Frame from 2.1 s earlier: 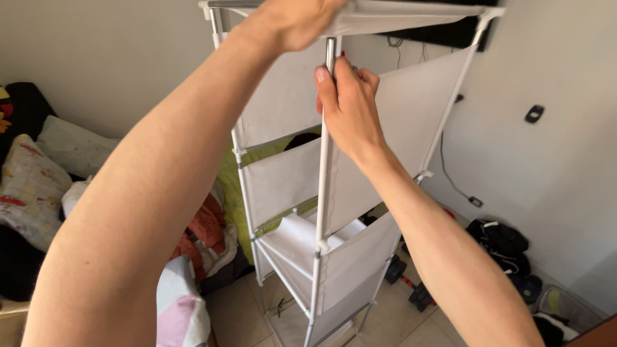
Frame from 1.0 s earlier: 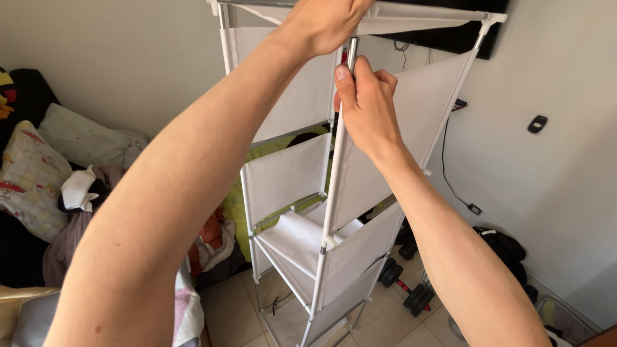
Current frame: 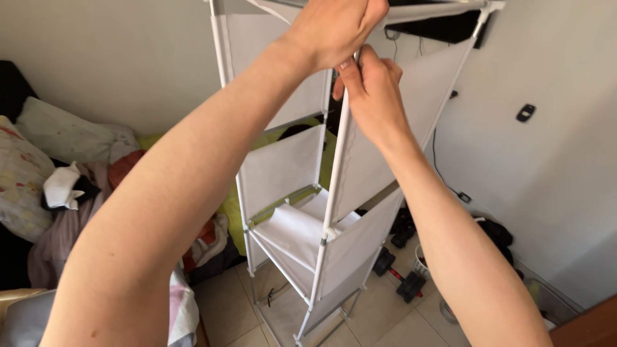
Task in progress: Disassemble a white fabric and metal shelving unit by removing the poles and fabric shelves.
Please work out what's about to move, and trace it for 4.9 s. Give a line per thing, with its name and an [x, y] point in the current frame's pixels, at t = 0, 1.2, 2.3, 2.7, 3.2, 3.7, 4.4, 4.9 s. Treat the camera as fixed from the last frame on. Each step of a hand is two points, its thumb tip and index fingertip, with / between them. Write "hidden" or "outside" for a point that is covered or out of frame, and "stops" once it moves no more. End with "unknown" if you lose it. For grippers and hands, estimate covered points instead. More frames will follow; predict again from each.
white fabric shelf with rods: [405, 12] outside [362, 7] outside [356, 16] [418, 19] outside [374, 19]
metal pole with two white connectors: hidden outside outside outside [312, 14] [385, 8] [401, 27] [397, 23]
left hand: outside/[370, 10] outside [478, 27]/outside [479, 1]/outside outside/[334, 2] outside [400, 8]/outside [326, 2]/[315, 9]
right hand: [341, 58]/[340, 72] [502, 20]/[497, 14] [463, 35]/[477, 12] [468, 38]/[478, 20] [363, 106]/[363, 85] [494, 106]/[513, 76] [470, 63]/[466, 53] [444, 12]/[443, 16]

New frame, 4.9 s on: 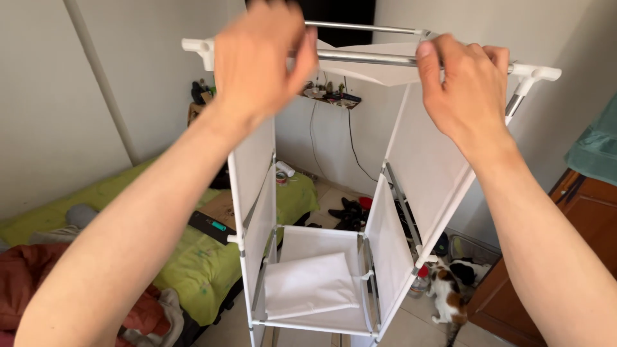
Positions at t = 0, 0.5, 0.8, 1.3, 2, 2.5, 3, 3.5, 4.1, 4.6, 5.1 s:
loose white fabric panel: [308, 285] [308, 285] [308, 285] [308, 285] [308, 285] [311, 281] [320, 252] [327, 323] outside outside outside
left hand: [310, 45]/[297, 54] [295, 98]/[301, 60] [275, 102]/[283, 71] [236, 173]/[228, 153] [275, 280]/[266, 268] [301, 315]/[299, 309] [295, 266]/[297, 260] outside outside outside outside
right hand: [434, 51]/[430, 54] [394, 129]/[398, 127] [412, 154]/[418, 153] [419, 196]/[428, 195] [403, 281]/[422, 278] outside/[372, 342] [365, 345]/[365, 339] [350, 344]/[337, 334] outside outside outside

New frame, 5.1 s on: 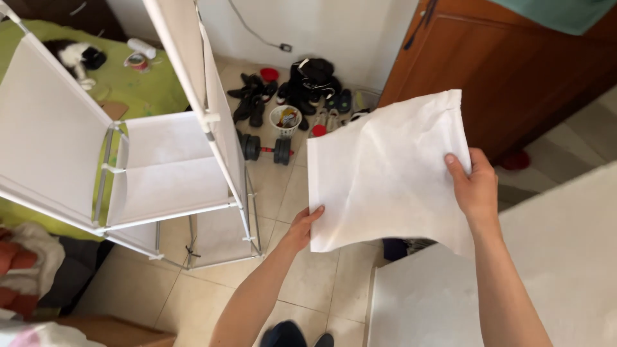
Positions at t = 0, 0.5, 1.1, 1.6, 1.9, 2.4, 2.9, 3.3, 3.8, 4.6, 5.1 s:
loose white fabric panel: [388, 175] [365, 137] [332, 98] [342, 84] [408, 85] [472, 171] [458, 234] [456, 237] [476, 181] hidden hidden
left hand: [322, 209]/[323, 207] [301, 166]/[299, 170] [312, 134]/[306, 126] [332, 118]/[314, 105] [381, 112]/[374, 114] [439, 167]/[439, 161] [427, 214]/[431, 211] [425, 221]/[429, 215] [428, 135]/[429, 134] [297, 93]/[290, 91] [279, 92]/[271, 83]
right hand: [445, 157]/[450, 158] [419, 118]/[422, 124] [339, 103]/[336, 102] [352, 97]/[349, 98] [423, 103]/[418, 103] [461, 191]/[467, 199] [446, 249]/[453, 260] [431, 252]/[441, 254] [435, 141]/[435, 140] [296, 101]/[292, 101] [275, 106]/[269, 102]

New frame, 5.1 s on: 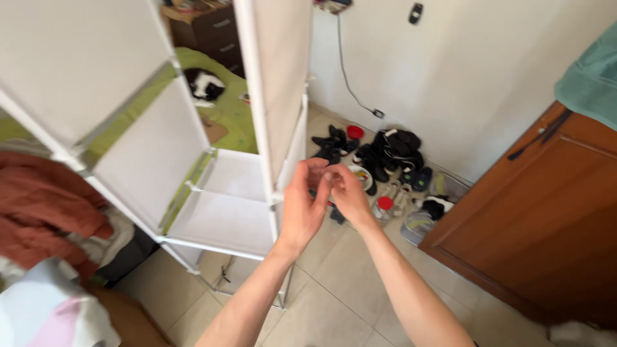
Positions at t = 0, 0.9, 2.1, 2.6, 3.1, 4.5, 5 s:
left hand: [328, 177]/[324, 165] outside unknown
right hand: [328, 179]/[324, 173] [258, 45]/outside outside [118, 48]/[114, 29] outside outside outside

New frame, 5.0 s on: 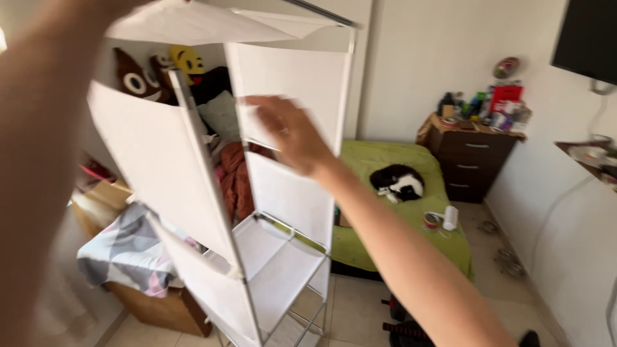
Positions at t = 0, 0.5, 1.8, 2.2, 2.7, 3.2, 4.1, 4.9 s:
white fabric shelf with rods: hidden [222, 30] hidden hidden outside outside outside outside
metal pole with white connector: hidden [233, 22] hidden hidden hidden hidden hidden outside
right hand: [260, 114]/[249, 102] [312, 72]/[317, 73] [224, 91]/[231, 67] outside unknown

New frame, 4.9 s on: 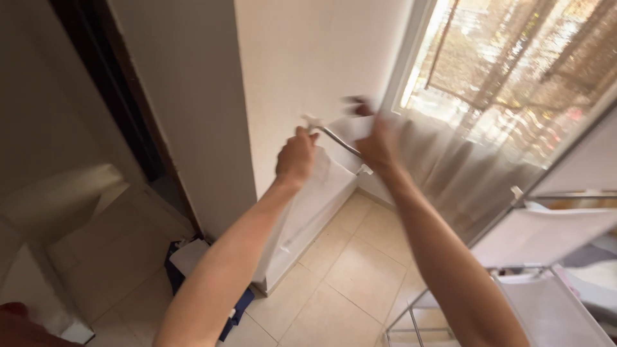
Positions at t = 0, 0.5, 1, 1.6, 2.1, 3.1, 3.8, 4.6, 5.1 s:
white fabric shelf with rods: [313, 198] [319, 230] [208, 281] [91, 279] [104, 274] [86, 254] [55, 229] [116, 252] [170, 252]
metal pole with white connector: [339, 142] [387, 183] [306, 238] [205, 226] [242, 285] [219, 287] [219, 287] hidden hidden
metal pole with two white connectors: [326, 281] [276, 300] outside [98, 334] [121, 276] [114, 260] [133, 262] [173, 266] [203, 205]
left hand: [313, 131]/[304, 137] [325, 159]/[315, 166] [184, 218]/[174, 230] [40, 256]/[40, 268] [81, 284]/[81, 289] [53, 264]/[53, 271] outside [112, 167]/[124, 182] [186, 231]/[180, 203]
right hand: [355, 128]/[368, 105] [326, 121]/[336, 134] [278, 188]/[279, 180] [179, 211]/[184, 213] [193, 253]/[197, 247] [165, 265]/[164, 268] [151, 232]/[152, 242] [160, 168]/[160, 176] [143, 117]/[154, 125]

